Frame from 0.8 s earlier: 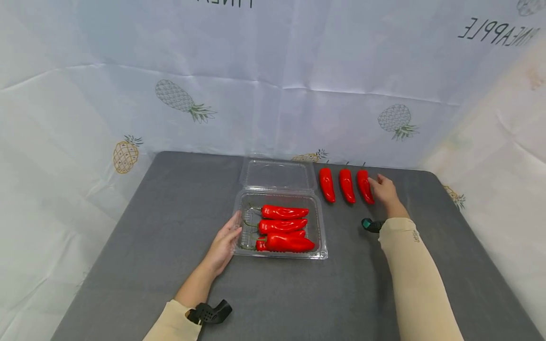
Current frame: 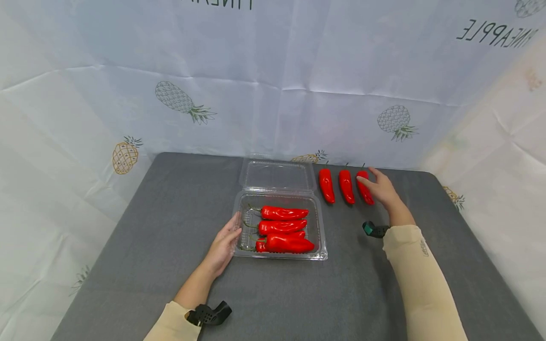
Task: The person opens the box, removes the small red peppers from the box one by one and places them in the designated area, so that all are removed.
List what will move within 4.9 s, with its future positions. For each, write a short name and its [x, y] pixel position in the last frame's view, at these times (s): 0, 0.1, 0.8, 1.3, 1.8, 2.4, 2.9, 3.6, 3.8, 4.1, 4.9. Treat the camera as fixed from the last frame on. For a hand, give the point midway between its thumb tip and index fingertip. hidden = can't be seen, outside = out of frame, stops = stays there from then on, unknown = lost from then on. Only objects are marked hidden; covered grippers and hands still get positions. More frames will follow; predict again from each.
right hand: [366, 172] [362, 173] [338, 189] [323, 200] [300, 224] [282, 247] [281, 248] [281, 249] [280, 250] [279, 248] [285, 239]

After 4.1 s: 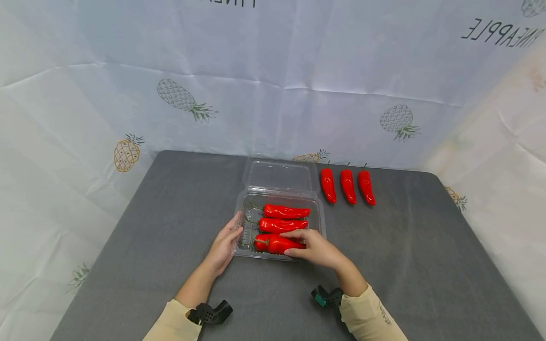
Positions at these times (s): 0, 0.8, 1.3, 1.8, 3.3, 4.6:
red pepper: [288, 246] [296, 238] [307, 228] [325, 221] [393, 179] [384, 188]
right hand: [281, 247] [286, 238] [296, 225] [322, 207] [402, 171] [392, 182]

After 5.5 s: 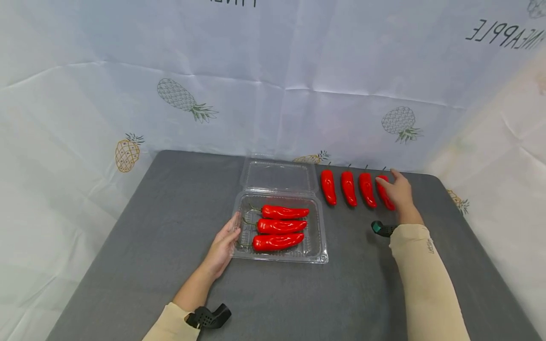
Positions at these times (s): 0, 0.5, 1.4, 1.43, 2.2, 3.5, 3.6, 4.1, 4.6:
right hand: [389, 172] [369, 170] [328, 193] [326, 194] [289, 219] [272, 252] [272, 252] [276, 253] [272, 250]

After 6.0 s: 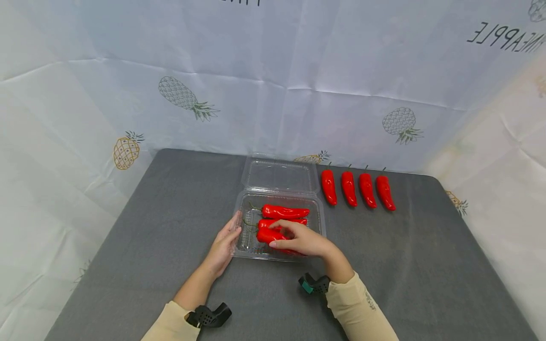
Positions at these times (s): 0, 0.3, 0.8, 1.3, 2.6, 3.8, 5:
red pepper: [279, 241] [286, 236] [314, 232] [343, 225] [344, 230] stops
right hand: [269, 240] [275, 231] [306, 221] [345, 210] [350, 222] [355, 219] [288, 210]

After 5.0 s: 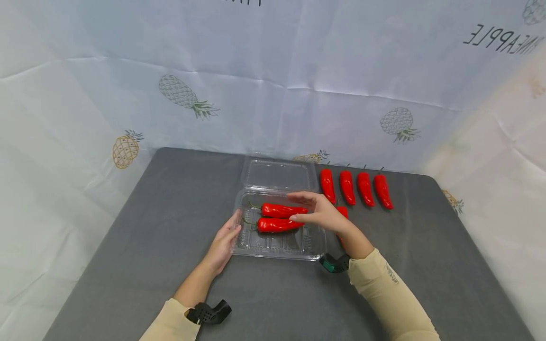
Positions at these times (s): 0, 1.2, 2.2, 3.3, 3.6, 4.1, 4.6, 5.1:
red pepper: [281, 225] [279, 225] [278, 229] [312, 216] [327, 215] [352, 217] [367, 222] [368, 223]
right hand: [288, 209] [274, 224] [269, 225] [308, 210] [327, 209] [353, 210] [374, 214] [375, 215]

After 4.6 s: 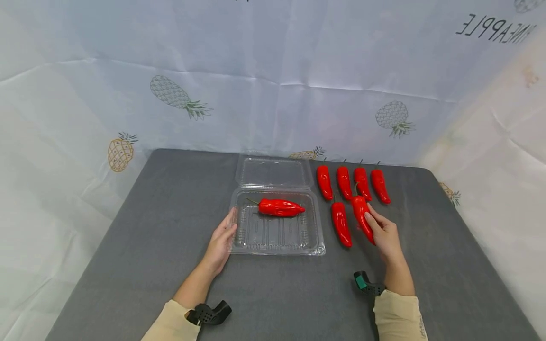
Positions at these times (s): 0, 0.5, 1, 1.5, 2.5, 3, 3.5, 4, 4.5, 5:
right hand: [370, 209] [372, 210] [368, 216] [370, 216] [329, 203] [293, 208] [282, 207] [276, 214] [272, 215] [267, 214]

